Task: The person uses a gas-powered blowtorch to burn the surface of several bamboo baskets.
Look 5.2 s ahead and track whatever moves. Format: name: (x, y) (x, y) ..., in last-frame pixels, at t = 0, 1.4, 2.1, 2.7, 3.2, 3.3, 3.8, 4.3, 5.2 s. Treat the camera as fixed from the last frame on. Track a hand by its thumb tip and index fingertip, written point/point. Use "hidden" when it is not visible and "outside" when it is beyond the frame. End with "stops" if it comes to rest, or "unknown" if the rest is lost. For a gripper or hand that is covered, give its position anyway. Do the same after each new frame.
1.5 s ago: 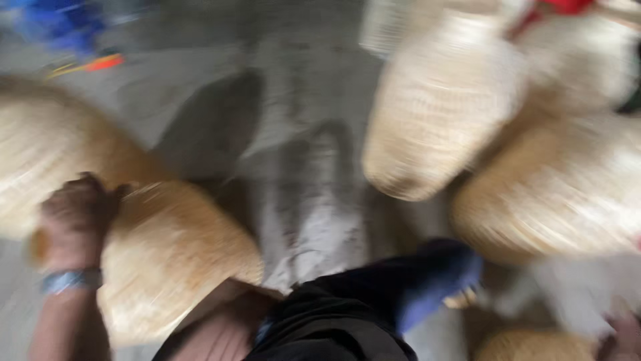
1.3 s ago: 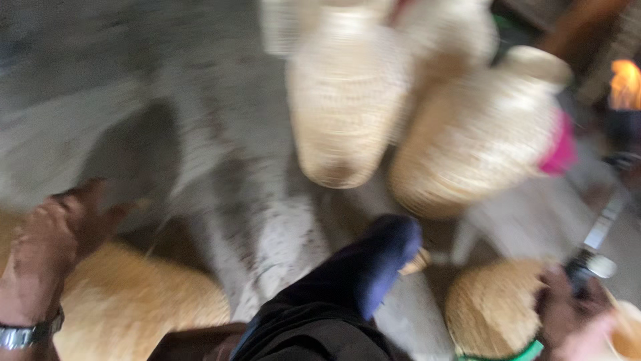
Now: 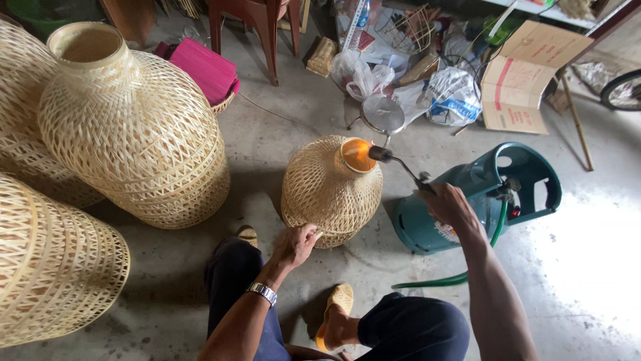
gas blowtorch: (406, 168) (402, 141) (406, 142) (418, 144) (416, 155) (405, 142) (377, 187) (415, 189) (414, 175)
flared woven bamboo basket: (333, 186) (333, 186) (333, 186) (333, 186) (333, 186) (333, 186) (333, 186) (333, 186) (296, 194)
left hand: (315, 234)/(314, 229) (307, 185)/(305, 196) (308, 186)/(304, 193) (308, 184)/(304, 193) (308, 187)/(304, 194) (308, 186)/(305, 193) (306, 182)/(305, 189) (304, 198)/(302, 198) (335, 190)/(322, 184)
right hand: (417, 191)/(423, 200) (418, 149)/(432, 165) (415, 151)/(437, 170) (431, 152)/(448, 169) (425, 164)/(441, 184) (411, 153)/(428, 171) (395, 205)/(404, 206) (420, 223)/(428, 225) (407, 209)/(414, 208)

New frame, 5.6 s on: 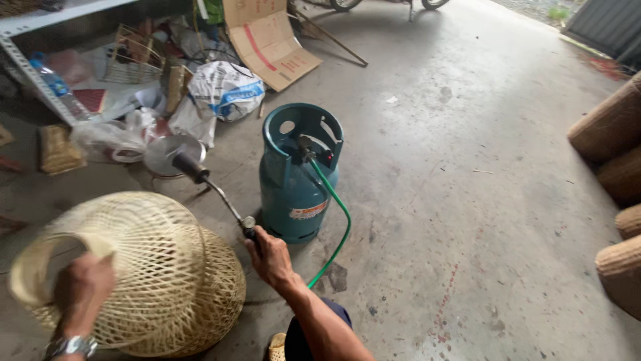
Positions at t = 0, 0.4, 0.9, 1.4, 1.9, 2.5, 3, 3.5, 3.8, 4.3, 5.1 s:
gas blowtorch: (230, 206) (214, 242) (125, 326) (138, 323) (143, 331) (203, 286) (189, 300) (175, 306) (172, 317) (140, 342) (198, 295)
flared woven bamboo basket: (115, 269) (24, 232) outside outside outside outside outside outside outside outside (14, 303)
left hand: (111, 262)/(97, 275) outside outside outside outside outside outside outside outside outside outside
right hand: (247, 239)/(253, 233) (240, 286)/(242, 276) outside/(180, 348) outside/(187, 340) outside/(197, 331) (231, 328)/(237, 320) (226, 331)/(234, 334) (220, 334)/(232, 336) (213, 342)/(229, 343) outside/(201, 360) (233, 327)/(247, 331)

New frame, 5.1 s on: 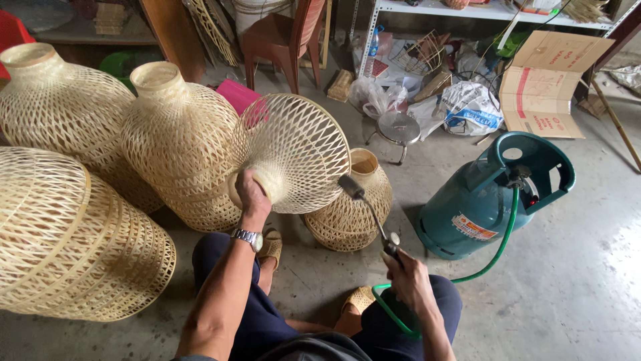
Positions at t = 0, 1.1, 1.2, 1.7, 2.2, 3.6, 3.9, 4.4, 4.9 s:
gas blowtorch: (376, 221) (370, 220) (376, 212) (352, 228) (393, 214) (381, 217) (385, 209) (370, 211) (404, 210)
flared woven bamboo basket: (289, 155) (285, 155) (276, 159) (261, 154) (289, 146) (296, 143) (298, 142) (305, 141) (298, 143)
left hand: (251, 170)/(253, 165) (251, 174)/(259, 168) (241, 176)/(250, 171) (233, 174)/(231, 167) (248, 167)/(251, 162) (260, 169)/(262, 162) (275, 170)/(280, 170) (295, 190)/(292, 187) (282, 190)/(289, 181)
right hand: (385, 257)/(388, 270) (378, 256)/(378, 259) (382, 255)/(380, 249) (369, 259)/(370, 265) (398, 253)/(394, 254) (393, 255)/(393, 268) (395, 251)/(397, 265) (390, 250)/(392, 259) (423, 242)/(425, 262)

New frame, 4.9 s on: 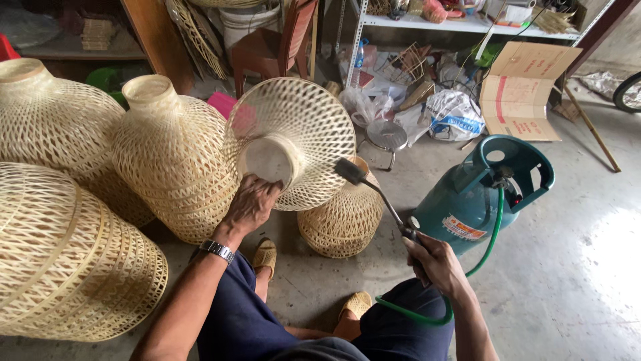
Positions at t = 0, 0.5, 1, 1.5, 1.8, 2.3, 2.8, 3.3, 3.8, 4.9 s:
gas blowtorch: (391, 208) (412, 193) (452, 192) (438, 188) (434, 198) (422, 218) (412, 205) (410, 194) (427, 189) (413, 173)
flared woven bamboo basket: (287, 145) (296, 159) (298, 194) (290, 189) (284, 159) (276, 129) (283, 128) (299, 137) (301, 180) (306, 201)
left hand: (272, 192)/(280, 183) (269, 195)/(274, 192) (236, 166)/(236, 174) (223, 196)/(232, 186) (224, 183)/(237, 182) (224, 169)/(229, 161) (239, 163)/(244, 166) (252, 158)/(255, 167) (238, 150)/(246, 155) (259, 214)/(270, 214)
right hand: (409, 238)/(412, 257) (428, 223)/(431, 235) (481, 225)/(477, 243) (463, 217)/(457, 228) (461, 227)/(455, 237) (453, 244)/(454, 260) (439, 240)/(442, 257) (433, 229)/(434, 240) (462, 223)/(456, 235) (421, 212)/(427, 228)

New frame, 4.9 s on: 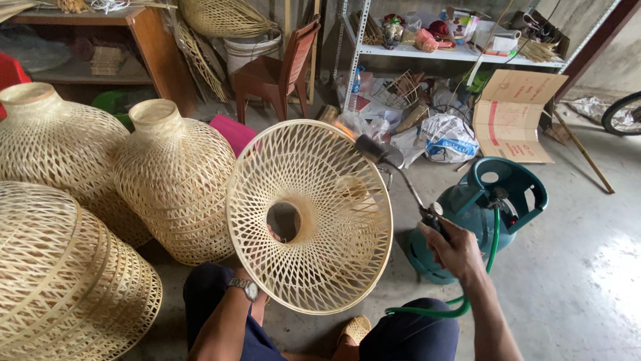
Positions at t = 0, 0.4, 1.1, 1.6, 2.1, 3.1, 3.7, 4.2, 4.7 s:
gas blowtorch: (412, 190) (413, 188) (407, 198) (346, 224) (336, 222) (346, 221) (342, 208) (354, 190) (334, 206)
flared woven bamboo basket: (306, 217) (310, 232) (337, 258) (324, 216) (331, 200) (319, 162) (331, 173) (332, 181) (331, 180)
left hand: (260, 230)/(270, 229) (270, 232)/(283, 227) (262, 251)/(262, 237) (257, 223)/(252, 201) (264, 209)/(260, 188) (253, 188)/(245, 170) (265, 196)/(259, 179) stops
right hand: (420, 228)/(427, 244) (406, 227)/(409, 237) (412, 237)/(423, 237) (362, 258)/(369, 251) (353, 258)/(358, 251) (359, 256)/(364, 247) (351, 236)/(362, 231) (361, 223)/(372, 224) (353, 237)/(358, 232)

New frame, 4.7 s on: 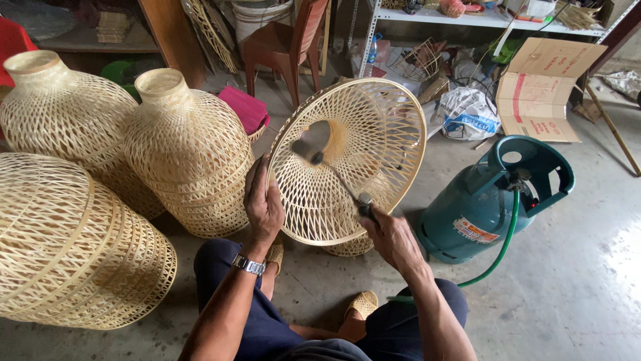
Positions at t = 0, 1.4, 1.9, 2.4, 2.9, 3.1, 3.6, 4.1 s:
gas blowtorch: (346, 187) (359, 169) (380, 187) (333, 179) (358, 181) (385, 188) hidden hidden
flared woven bamboo basket: (344, 160) (338, 168) (338, 182) (339, 242) (337, 259) (328, 233) (7, 188) hidden
left hand: (272, 178)/(267, 157) (266, 177)/(260, 157) (281, 190)/(278, 170) (328, 253)/(323, 230) (288, 243)/(289, 246) (267, 230)/(264, 230) outside unknown
right hand: (364, 219)/(369, 214) (376, 213)/(376, 205) (383, 231)/(383, 227) (340, 218)/(339, 225) (369, 225)/(365, 227) (387, 212)/(388, 213) (195, 141)/(200, 138) outside

